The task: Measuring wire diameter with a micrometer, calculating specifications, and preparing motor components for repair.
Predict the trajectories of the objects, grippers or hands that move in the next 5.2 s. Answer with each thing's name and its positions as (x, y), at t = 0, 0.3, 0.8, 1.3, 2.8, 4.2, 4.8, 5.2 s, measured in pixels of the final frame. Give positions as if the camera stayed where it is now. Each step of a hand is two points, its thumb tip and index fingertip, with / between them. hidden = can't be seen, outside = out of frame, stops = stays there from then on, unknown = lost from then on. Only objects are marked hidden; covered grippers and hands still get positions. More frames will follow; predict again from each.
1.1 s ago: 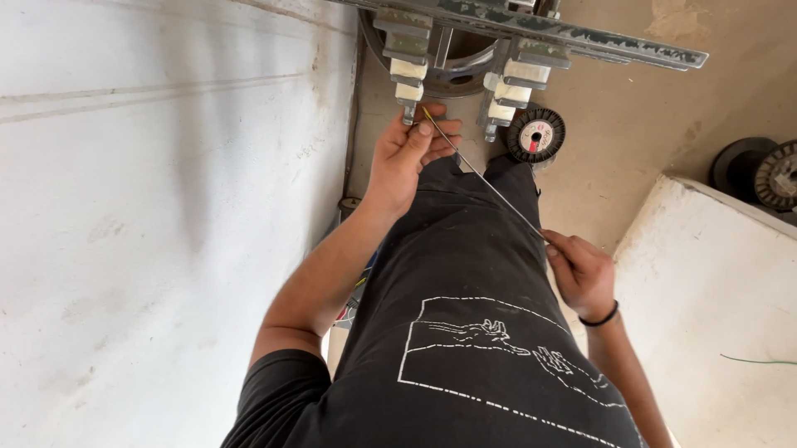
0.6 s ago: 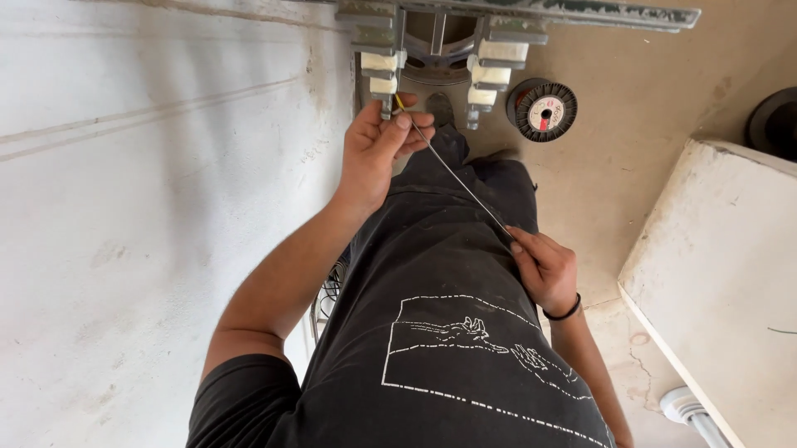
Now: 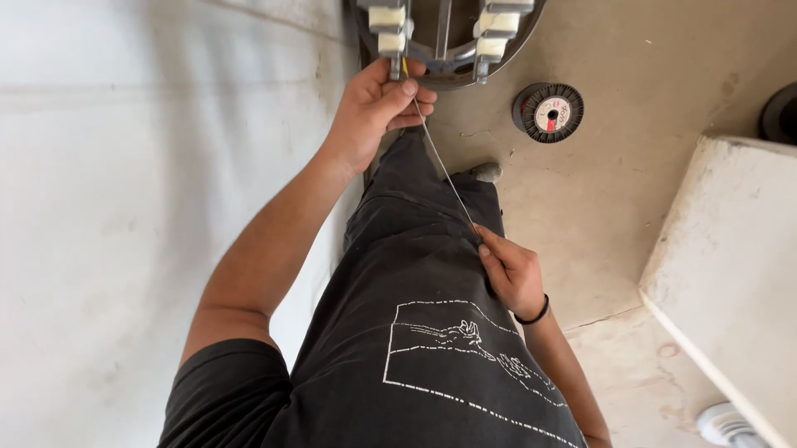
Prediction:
thin metal rod with bent handle: (446, 174) (429, 164) (412, 145) (409, 57) hidden (456, 154) (453, 158) (455, 161)
piece of cream masking tape: (391, 42) (391, 42) (391, 42) (387, 40) (384, 143) (422, 122) hidden hidden
left hand: (414, 81)/(421, 72) (411, 83)/(418, 76) (407, 57)/(417, 58) (412, 66)/(415, 45) (406, 159)/(401, 150) (486, 83)/(477, 122) (484, 84)/(474, 124) (485, 76)/(472, 115)
right hand: (484, 247)/(476, 227) (453, 247)/(449, 227) (421, 212)/(415, 202) (413, 84)/(412, 76) (472, 158)/(468, 137) (429, 213)/(440, 186) (428, 218)/(446, 198) (443, 202)/(448, 177)

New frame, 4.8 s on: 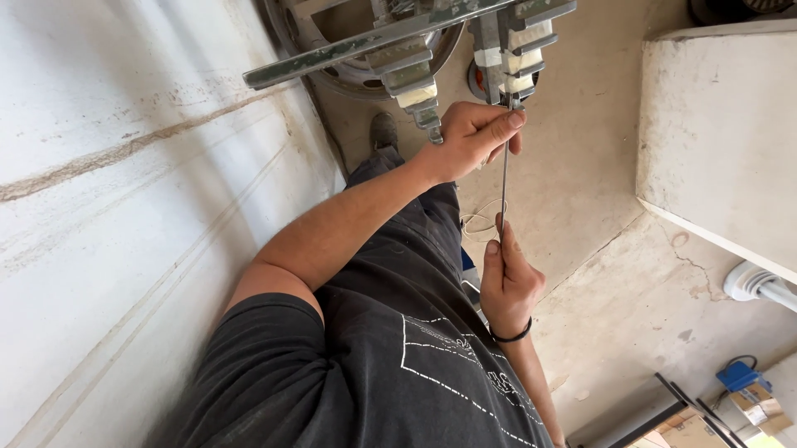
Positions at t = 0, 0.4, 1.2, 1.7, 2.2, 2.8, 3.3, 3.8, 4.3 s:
thin metal rod with bent handle: (504, 187) (505, 188) (530, 139) (569, 92) (550, 179) (583, 169) (637, 167) (713, 144) outside
stepped metal coil winding former: (451, 44) (451, 44) (451, 44) (451, 44) (447, 44) (484, 49) (436, 112) (451, 25) hidden
piece of cream masking tape: hidden hidden hidden (474, 131) (479, 145) (489, 128) (590, 139) (654, 146) (773, 28)
left hand: (521, 115)/(518, 151) (520, 108)/(513, 143) (505, 102)/(509, 82) (502, 100)/(498, 83) (492, 92)/(491, 92) (539, 106)/(490, 93) (492, 97)/(519, 80) (657, 142)/(650, 135) outside/(789, 25)
right hand: (494, 247)/(504, 223) (500, 225)/(493, 200) (547, 154)/(548, 138) (590, 74)/(600, 82) (567, 210)/(566, 196) (607, 188)/(600, 178) (662, 185)/(650, 177) (696, 172)/(695, 161) outside

